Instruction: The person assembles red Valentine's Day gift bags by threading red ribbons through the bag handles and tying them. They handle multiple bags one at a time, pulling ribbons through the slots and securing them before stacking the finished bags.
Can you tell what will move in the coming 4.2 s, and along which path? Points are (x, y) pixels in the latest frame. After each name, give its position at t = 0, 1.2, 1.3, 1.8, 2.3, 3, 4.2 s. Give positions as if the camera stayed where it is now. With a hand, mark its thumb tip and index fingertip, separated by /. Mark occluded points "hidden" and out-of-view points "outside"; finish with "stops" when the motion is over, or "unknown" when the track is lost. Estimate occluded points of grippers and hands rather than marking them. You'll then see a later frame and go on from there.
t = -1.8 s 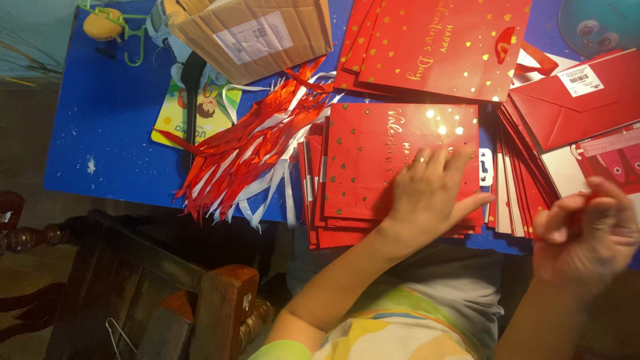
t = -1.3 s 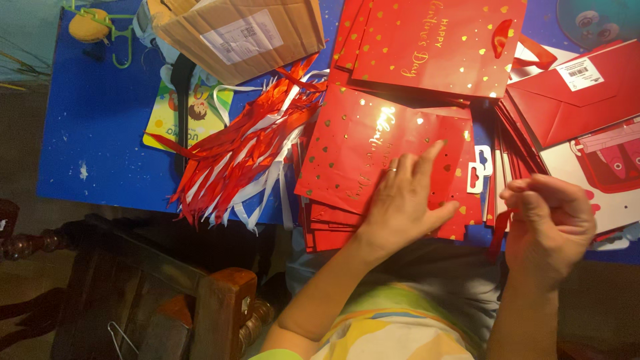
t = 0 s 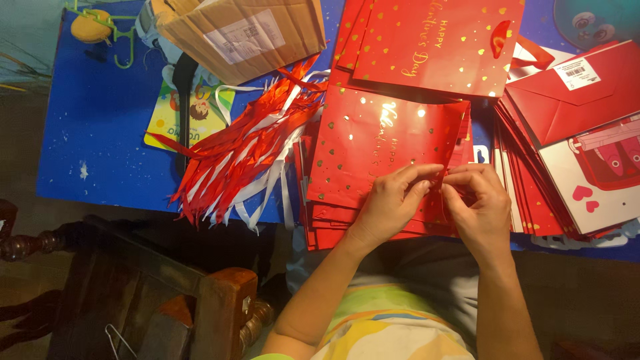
red satin ribbon: (442, 185) (432, 182) (434, 181) (434, 182) (428, 178) (419, 172) (425, 185)
left hand: (428, 182)/(437, 166) (425, 171)/(423, 166) (430, 177)/(428, 167) (429, 176)/(427, 173) (426, 171)/(423, 167) (413, 159)/(411, 159) (435, 187)/(437, 179)

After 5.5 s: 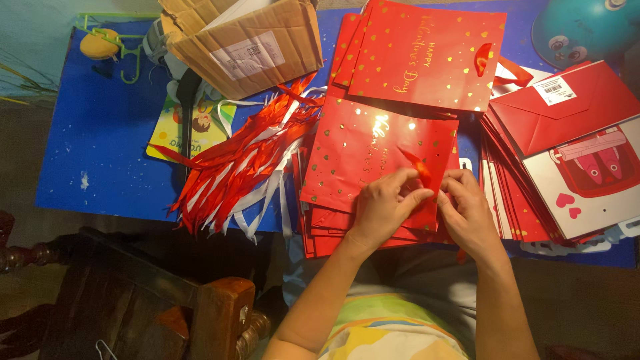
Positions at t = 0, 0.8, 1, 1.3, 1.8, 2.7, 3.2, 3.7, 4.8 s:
red satin ribbon: (417, 168) (408, 166) (413, 165) (409, 165) (398, 166) (395, 159) (402, 169) (400, 167) (388, 163)
left hand: (429, 190)/(417, 179) (419, 178)/(405, 176) (428, 188)/(411, 187) (424, 185)/(408, 184) (414, 174)/(403, 174) (404, 172)/(404, 173) (429, 195)/(423, 182) (423, 187)/(418, 177) (406, 174)/(405, 171)

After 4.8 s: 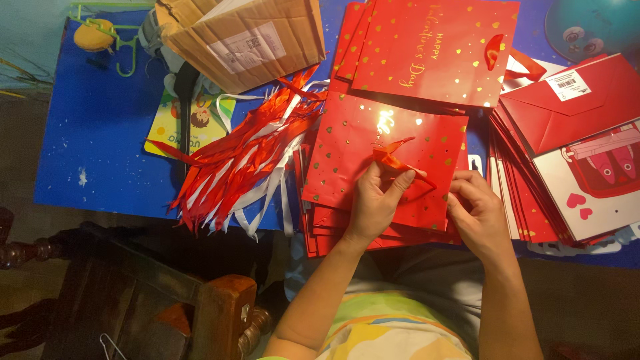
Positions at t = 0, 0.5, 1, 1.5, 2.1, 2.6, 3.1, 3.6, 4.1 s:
red satin ribbon: (392, 160) (383, 155) (386, 154) (384, 156) (377, 153) (367, 157) (333, 155) (359, 173) (422, 173)
left hand: (411, 171)/(410, 168) (389, 162)/(393, 158) (421, 182)/(418, 165) (423, 178)/(422, 175) (407, 166)/(411, 165) (343, 148)/(355, 149) (276, 120)/(288, 115) (322, 126)/(328, 129) (411, 159)/(411, 157)
right hand: (443, 194)/(439, 191) (444, 193)/(439, 196) (445, 191)/(437, 190) (442, 190)/(434, 190) (442, 188)/(436, 191) (441, 188)/(433, 186) (439, 186)/(428, 183) (437, 175)/(430, 171) (433, 176)/(435, 156)

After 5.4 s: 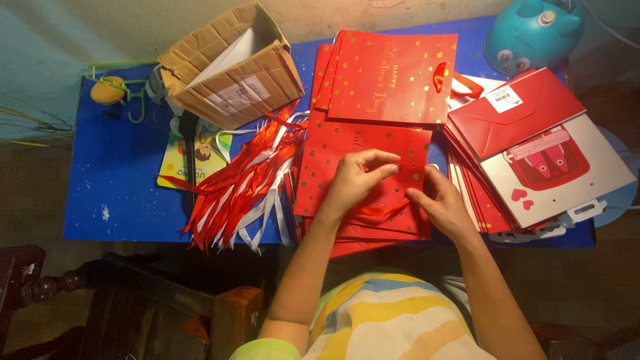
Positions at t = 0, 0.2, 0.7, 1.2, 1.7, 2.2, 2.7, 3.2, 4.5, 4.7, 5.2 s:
red Valentine's gift bag with gold hearts: (361, 175) (364, 188) (363, 190) (361, 196) stops
red satin ribbon: (378, 210) (384, 218) (387, 212) (384, 215) (381, 213) (379, 212) (380, 213) (379, 213) (385, 204) stops
left hand: (396, 166)/(400, 159) (398, 178)/(400, 172) (400, 180)/(395, 178) (406, 183)/(401, 175) (394, 184)/(397, 169) (390, 188)/(395, 174) (394, 187)/(396, 178) (394, 186)/(396, 177) (390, 181)/(393, 174) stops
right hand: (406, 193)/(408, 169) (411, 199)/(408, 182) (411, 202)/(415, 171) (427, 196)/(417, 181) (420, 186)/(415, 183) (420, 183)/(417, 181) (426, 182)/(425, 180) (424, 185)/(423, 188) (430, 183)/(428, 183) stops

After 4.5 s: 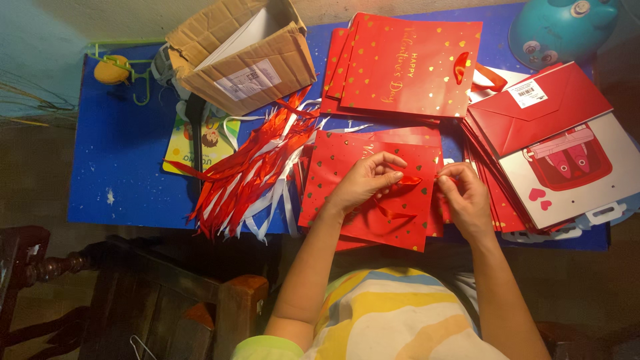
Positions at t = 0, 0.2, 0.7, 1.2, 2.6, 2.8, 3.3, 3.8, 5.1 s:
red satin ribbon: (394, 198) (394, 198) (397, 195) (399, 193) (406, 194) (408, 194) (410, 196) (414, 195) (435, 189)
left hand: (400, 175)/(404, 168) (400, 174)/(404, 168) (401, 174)/(405, 168) (400, 175)/(403, 168) (401, 176)/(405, 160) (402, 176)/(406, 160) (402, 176)/(406, 162) (417, 192)/(409, 184) (435, 206)/(420, 183)
right hand: (441, 178)/(439, 178) (439, 179)/(437, 171) (441, 175)/(440, 173) (429, 184)/(428, 173) (430, 183)/(430, 173) (433, 179)/(433, 174) (434, 180)/(434, 169) (445, 171)/(440, 167) (454, 169)/(452, 168)

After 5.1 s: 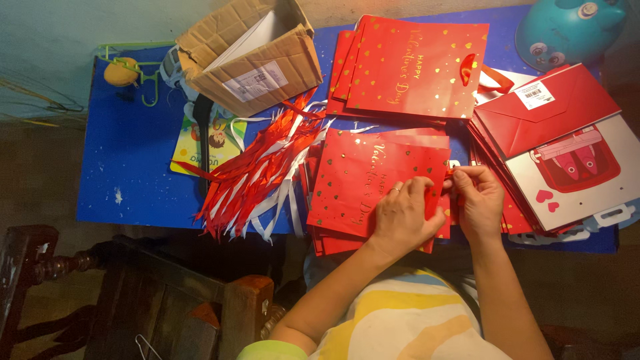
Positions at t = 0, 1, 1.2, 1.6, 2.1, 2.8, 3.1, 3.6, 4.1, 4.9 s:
red Valentine's gift bag with gold hearts: (378, 187) (370, 178) (407, 168) (427, 155) (386, 173) (389, 170) (389, 178) (414, 150) (440, 70) (416, 70)
red satin ribbon: (440, 190) (375, 214) (440, 198) (454, 208) (427, 204) hidden hidden hidden (483, 95) (457, 88)
left hand: (441, 208)/(426, 184) (369, 202)/(360, 204) (439, 230)/(432, 221) (396, 209)/(390, 187) (339, 176)/(325, 154) (360, 197)/(351, 176) (357, 200)/(344, 176) (373, 189)/(360, 155) (388, 210)/(390, 197) (310, 148)/(302, 140)
right hand: (459, 170)/(458, 170) (455, 229)/(461, 202) (451, 201)/(442, 174) (469, 204)/(464, 184) (425, 221)/(407, 212) (405, 213)/(411, 173) (388, 229)/(397, 178) (483, 176)/(477, 170) (487, 107)/(488, 110) (444, 172)/(449, 154)

